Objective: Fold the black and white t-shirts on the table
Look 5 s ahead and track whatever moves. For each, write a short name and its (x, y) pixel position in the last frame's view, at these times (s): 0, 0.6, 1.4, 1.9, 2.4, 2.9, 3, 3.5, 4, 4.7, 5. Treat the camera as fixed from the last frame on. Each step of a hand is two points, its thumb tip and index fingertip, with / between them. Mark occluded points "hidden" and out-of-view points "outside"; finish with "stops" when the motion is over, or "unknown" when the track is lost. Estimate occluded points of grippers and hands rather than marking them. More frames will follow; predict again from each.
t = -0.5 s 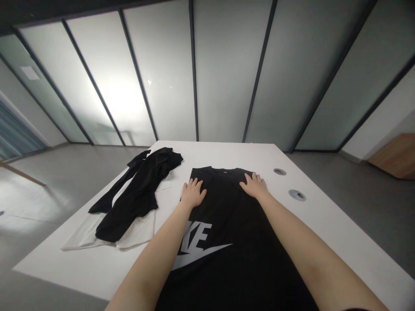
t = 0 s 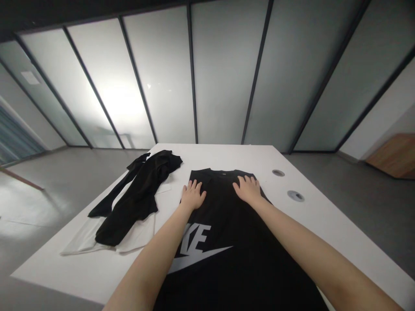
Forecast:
black Nike t-shirt: (227, 233) (225, 232) (221, 208) (223, 211) (221, 191) (220, 186) (220, 186) (218, 184) (213, 180) stops
left hand: (205, 192)/(201, 183) (211, 196)/(203, 189) (198, 184)/(196, 181) (210, 204)/(203, 203) (211, 202)/(207, 193) (204, 195)/(200, 187) (200, 193)/(195, 185) (205, 193)/(200, 186) (189, 187)/(187, 184) (182, 186)/(180, 190) (176, 189)/(176, 186)
right hand: (235, 184)/(239, 177) (231, 206)/(238, 194) (243, 181)/(241, 177) (228, 209)/(226, 193) (224, 208)/(225, 194) (228, 201)/(231, 190) (231, 201)/(235, 190) (223, 207)/(224, 194) (211, 203)/(213, 194) (249, 210)/(252, 202) (265, 209)/(265, 204)

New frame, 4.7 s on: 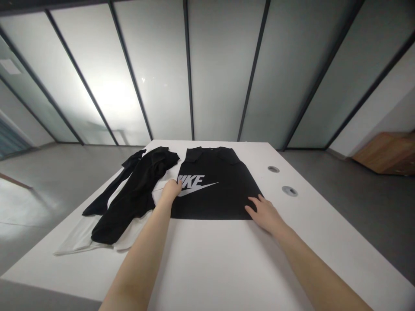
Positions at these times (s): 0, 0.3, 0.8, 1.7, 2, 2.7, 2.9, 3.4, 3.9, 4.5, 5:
black Nike t-shirt: (213, 179) (213, 179) (211, 182) (213, 190) (215, 201) (217, 212) (215, 212) (213, 213) (210, 214) (206, 210) (206, 211)
left hand: (180, 183)/(177, 186) (173, 185)/(173, 182) (221, 206)/(221, 192) (229, 220)/(229, 209) (231, 213)/(231, 204) (239, 218)/(234, 213) (248, 202)/(247, 203) (261, 190)/(254, 184) (241, 181)/(238, 177) (218, 172)/(215, 166) (217, 177)/(218, 171)
right hand: (246, 206)/(248, 198) (261, 204)/(261, 200) (253, 206)/(249, 197) (235, 227)/(237, 233) (238, 217)/(233, 217) (252, 210)/(249, 205) (256, 209)/(259, 199) (255, 208)/(256, 209) (247, 222)/(239, 208) (242, 247)/(224, 222) (238, 275)/(219, 269)

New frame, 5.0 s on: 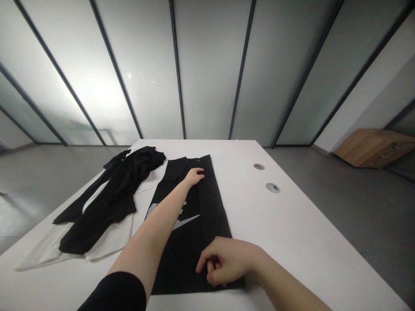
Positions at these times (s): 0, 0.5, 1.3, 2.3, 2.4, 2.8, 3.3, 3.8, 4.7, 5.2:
black Nike t-shirt: (188, 213) (187, 211) (182, 202) (177, 195) (178, 196) (180, 204) (176, 220) (180, 223) (180, 221) (183, 206)
left hand: (203, 176)/(204, 170) (201, 175)/(205, 172) (214, 183)/(212, 174) (209, 179)/(209, 177) (211, 179)/(209, 177) (215, 190)/(213, 188) (216, 225)/(218, 217) (214, 236)/(214, 232) (215, 234)/(214, 216) (216, 204)/(212, 193)
right hand: (214, 278)/(196, 273) (204, 262)/(196, 262) (197, 246)/(197, 220) (197, 266)/(191, 270) (202, 249)/(199, 258) (224, 203)/(222, 215) (216, 205)/(209, 204) (211, 195)/(218, 184) (221, 178)/(224, 170) (211, 176)/(205, 172)

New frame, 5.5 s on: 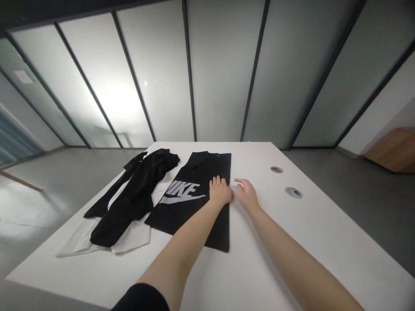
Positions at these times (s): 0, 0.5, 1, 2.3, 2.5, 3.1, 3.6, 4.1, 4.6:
black Nike t-shirt: (199, 192) (202, 182) (204, 180) (219, 173) (220, 174) (229, 190) (231, 196) (234, 195) (235, 197)
left hand: (227, 187)/(224, 180) (223, 184)/(227, 182) (220, 223)/(222, 219) (211, 208)/(215, 205) (212, 210)/(217, 208) (202, 199)/(206, 195) (206, 206)/(212, 201) (191, 197)/(196, 195) (202, 205)/(205, 203)
right hand: (239, 182)/(233, 177) (230, 192)/(224, 187) (233, 189)/(225, 186) (242, 193)/(240, 184) (244, 205)/(239, 194) (229, 223)/(234, 226) (236, 236)/(236, 238) (250, 232)/(251, 235) (242, 227)/(235, 222)

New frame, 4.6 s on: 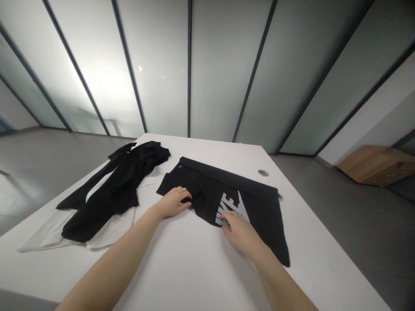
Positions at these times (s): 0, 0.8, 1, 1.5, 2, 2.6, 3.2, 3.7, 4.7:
left hand: (189, 203)/(191, 201) (181, 198)/(186, 195) (187, 200)/(189, 195) (172, 194)/(178, 191) (162, 188)/(166, 187) (161, 188)/(165, 186) (157, 186)/(156, 186) (165, 185)/(160, 181) (173, 181)/(175, 177)
right hand: (225, 226)/(219, 221) (234, 219)/(226, 216) (230, 224)/(224, 223) (235, 230)/(232, 227) (253, 228)/(243, 218) (254, 227)/(249, 227) (256, 233)/(253, 228) (267, 207)/(264, 204) (263, 202)/(261, 195)

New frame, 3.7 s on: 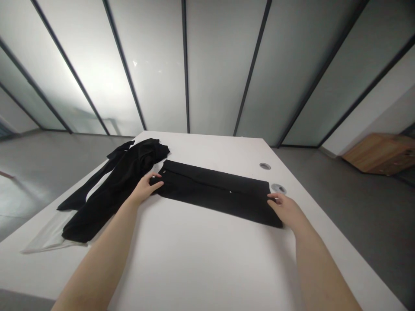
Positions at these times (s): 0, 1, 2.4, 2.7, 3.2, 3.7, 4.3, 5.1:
black Nike t-shirt: (217, 191) (217, 190) (217, 200) (216, 198) (215, 200) (215, 200) (223, 197) (217, 196)
left hand: (164, 182)/(160, 179) (173, 178)/(175, 174) (177, 196)/(172, 195) (173, 190)/(170, 188) (193, 196)/(192, 184) (170, 184)/(166, 176) (181, 185)/(180, 180) (168, 183)/(161, 179)
right hand: (269, 200)/(267, 198) (265, 196)/(263, 189) (267, 202)/(271, 201) (273, 203)/(268, 196) (234, 205)/(233, 194) (252, 198)/(254, 190) (253, 195)/(264, 191) (244, 215)/(241, 202)

